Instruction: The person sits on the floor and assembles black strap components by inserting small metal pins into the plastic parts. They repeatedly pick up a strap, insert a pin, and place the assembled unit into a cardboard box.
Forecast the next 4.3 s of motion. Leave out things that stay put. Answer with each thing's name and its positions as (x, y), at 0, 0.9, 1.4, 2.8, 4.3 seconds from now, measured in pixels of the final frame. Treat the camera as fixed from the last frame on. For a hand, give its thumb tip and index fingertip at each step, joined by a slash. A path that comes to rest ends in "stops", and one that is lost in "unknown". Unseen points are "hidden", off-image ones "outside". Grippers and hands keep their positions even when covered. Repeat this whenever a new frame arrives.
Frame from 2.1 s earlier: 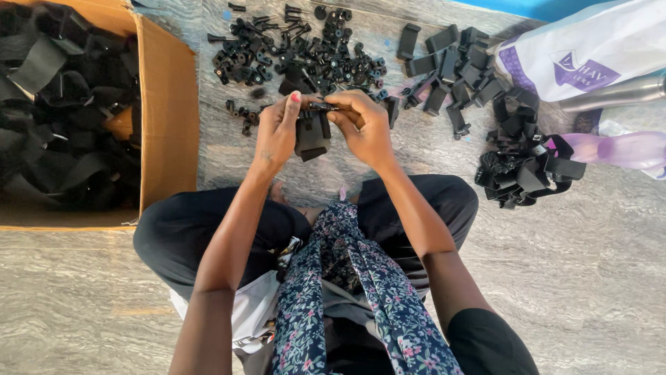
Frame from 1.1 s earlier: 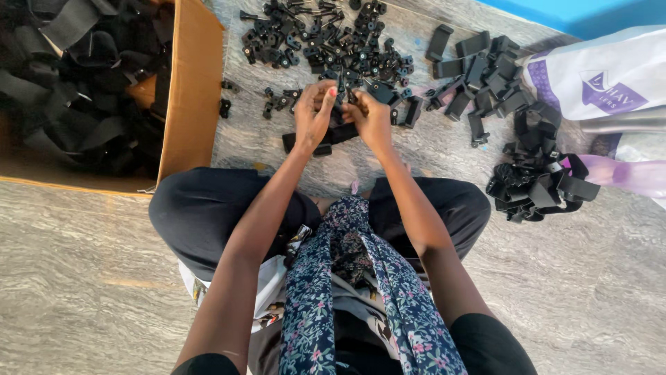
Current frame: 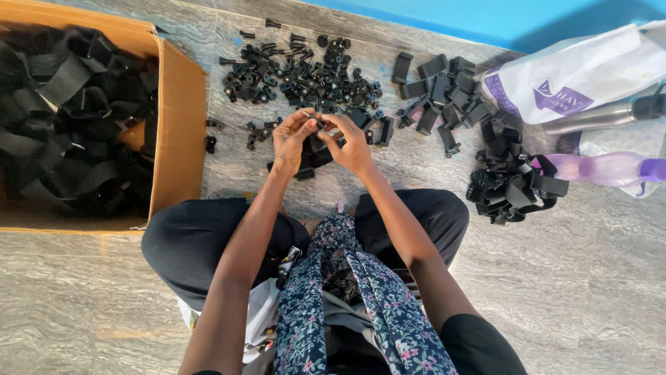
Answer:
black thumb screw: (318, 115) (370, 138) (361, 145) (356, 150) (343, 141)
small black mount adapter: (210, 144) (204, 152) (275, 142) (308, 143) hidden
left hand: (312, 122)/(311, 111) (219, 134)/(201, 116) (288, 135)/(283, 124) (312, 138)/(306, 131) (308, 140)/(284, 120)
right hand: (322, 136)/(324, 119) (369, 141)/(369, 134) (359, 142)/(356, 138) (345, 153)/(349, 142) (343, 146)/(347, 130)

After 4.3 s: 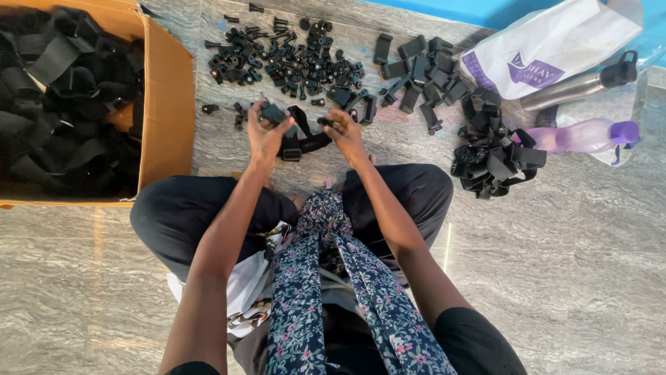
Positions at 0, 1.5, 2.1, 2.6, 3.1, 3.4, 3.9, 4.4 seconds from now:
black head strap with mount plate: (306, 139) (310, 166) (309, 166) (310, 165) (308, 166) (309, 166) (306, 154) (307, 166)
black plastic phone clamp: (274, 115) (266, 113) (288, 117) (300, 126) (301, 128) (304, 132) (255, 116) (275, 123)
left hand: (290, 121)/(266, 101) (275, 122)/(252, 102) (297, 123)/(288, 96) (305, 142)/(306, 109) (303, 140)/(306, 111) (304, 144)/(312, 119) (251, 108)/(244, 101) (266, 117)/(284, 118)
right hand: (326, 128)/(330, 112) (299, 135)/(304, 128) (315, 133)/(314, 123) (315, 133)/(314, 139) (318, 137)/(320, 143) (318, 131)/(319, 149) (319, 131)/(323, 123) (298, 147)/(298, 139)

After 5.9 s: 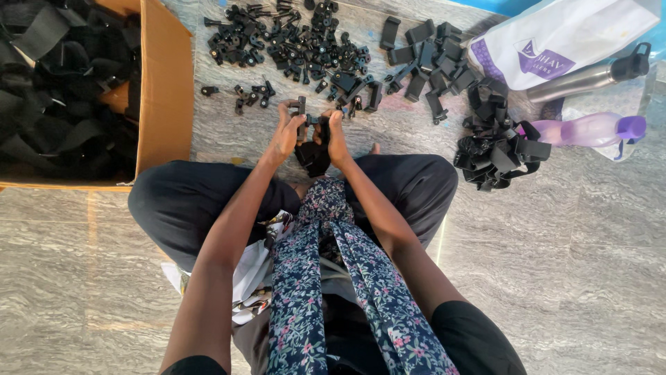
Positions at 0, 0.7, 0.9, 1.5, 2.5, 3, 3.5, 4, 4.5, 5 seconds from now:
black head strap with mount plate: (314, 152) (315, 153) (315, 154) (314, 154) (316, 154) (332, 127) (337, 126) (331, 124) (327, 124) (324, 142)
black plastic phone clamp: (301, 118) (304, 123) (299, 124) (298, 120) (297, 130) (299, 122) (306, 130) (304, 143) (306, 154) (307, 153)
left hand: (301, 115)/(297, 103) (308, 123)/(299, 115) (299, 115)/(296, 115) (301, 117)/(289, 109) (298, 111)/(306, 122) (310, 117)/(302, 108) (314, 121)/(311, 119) (317, 127)/(310, 144) (313, 133)/(319, 147) (319, 135)/(322, 147)
right hand: (339, 113)/(323, 120) (338, 113)/(320, 120) (339, 113)/(321, 123) (337, 112)/(320, 122) (326, 117)/(317, 117) (307, 153)/(322, 129) (318, 152)/(328, 133) (322, 159)/(323, 134) (318, 148)/(319, 131) (321, 147)/(315, 135)

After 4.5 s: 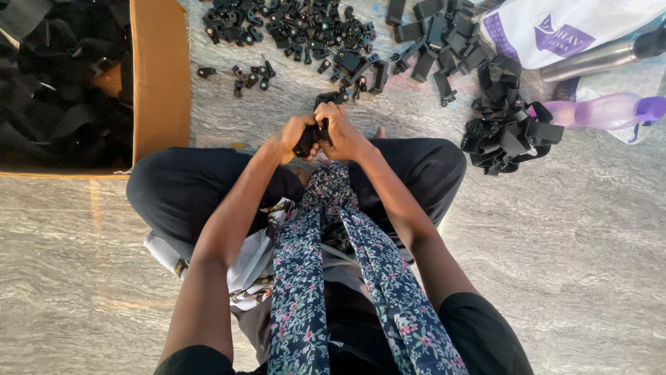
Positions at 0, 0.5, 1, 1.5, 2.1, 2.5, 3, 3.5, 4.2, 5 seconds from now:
black head strap with mount plate: (327, 109) (324, 129) (335, 134) (327, 138) (325, 130) stops
black plastic phone clamp: (306, 141) (306, 140) (309, 116) (315, 107) (301, 103) (299, 106) (303, 106) (303, 110) (298, 114) (296, 115)
left hand: (313, 119)/(319, 134) (319, 121)/(323, 133) (324, 125)/(326, 114) (327, 119)/(321, 104) (321, 120)/(319, 103) (321, 121)/(319, 107) (320, 123)/(320, 109) (316, 126)/(314, 111) (319, 122)/(316, 115) (317, 125)/(310, 116)
right hand: (318, 135)/(319, 117) (321, 134)/(314, 121) (334, 126)/(334, 99) (328, 126)/(335, 99) (329, 133)/(335, 95) (326, 137)/(334, 97) (329, 138)/(334, 100) (327, 141)/(331, 117) (326, 149)/(332, 125) (323, 149)/(329, 123)

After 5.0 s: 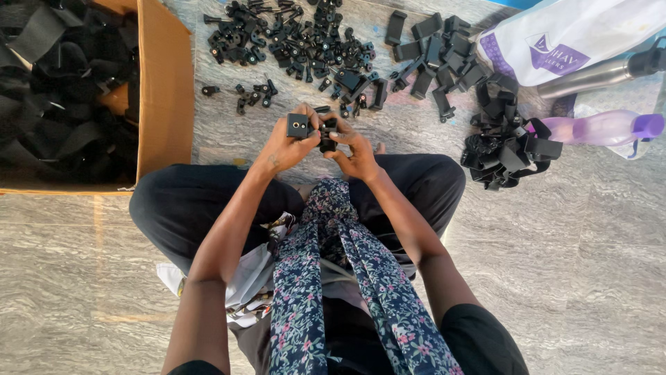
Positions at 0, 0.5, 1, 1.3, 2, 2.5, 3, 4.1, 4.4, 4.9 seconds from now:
black head strap with mount plate: (328, 138) (323, 134) (288, 120) (292, 115) (299, 113) (304, 116) (308, 111) (313, 95) stops
black plastic phone clamp: (298, 126) (296, 123) (254, 109) (259, 107) (266, 109) (270, 110) (275, 112) (283, 117) stops
black thumb screw: (323, 108) (323, 108) (356, 47) (352, 59) (340, 88) (331, 111) (323, 125) stops
left hand: (318, 135)/(311, 127) (316, 126)/(308, 123) (274, 100)/(275, 106) (280, 99)/(281, 101) (286, 98)/(289, 100) (290, 102)/(286, 103) (297, 105)/(291, 106) (305, 107)/(298, 107) stops
right hand: (324, 159)/(330, 134) (318, 151)/(325, 119) (347, 40)/(350, 34) (311, 18)/outside (308, 20)/(313, 13) (333, 120)/(334, 110) (326, 132)/(325, 122) (329, 131)/(329, 118) (329, 135)/(329, 122) (335, 129)/(332, 125)

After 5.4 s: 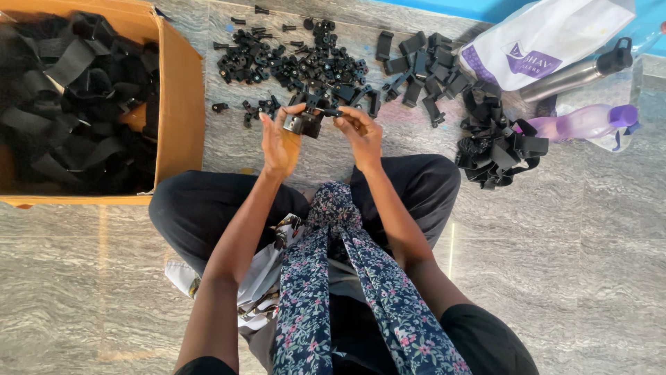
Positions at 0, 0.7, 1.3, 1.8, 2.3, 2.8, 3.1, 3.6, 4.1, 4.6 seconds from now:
black plastic phone clamp: (302, 125) (309, 138) (310, 135) (311, 136) (311, 137) stops
black thumb screw: (332, 112) (325, 121) (325, 118) (325, 123) (323, 126) (324, 128) (324, 129) (326, 131) stops
left hand: (268, 121)/(298, 113) (305, 124)/(294, 119) (304, 124)/(292, 120) (305, 126)/(292, 125) (307, 127)/(293, 128) (307, 128)/(293, 128) (308, 129)/(293, 128) (310, 130)/(295, 127) (309, 128)/(293, 124) (311, 133)/(297, 130)
right hand: (339, 122)/(341, 109) (338, 123)/(334, 116) (332, 127)/(333, 111) (333, 129)/(331, 117) (328, 129)/(341, 128) (329, 136)/(333, 122) (332, 128)/(336, 132) (328, 137)/(329, 127) (328, 133)/(333, 136) (328, 137)/(337, 138)

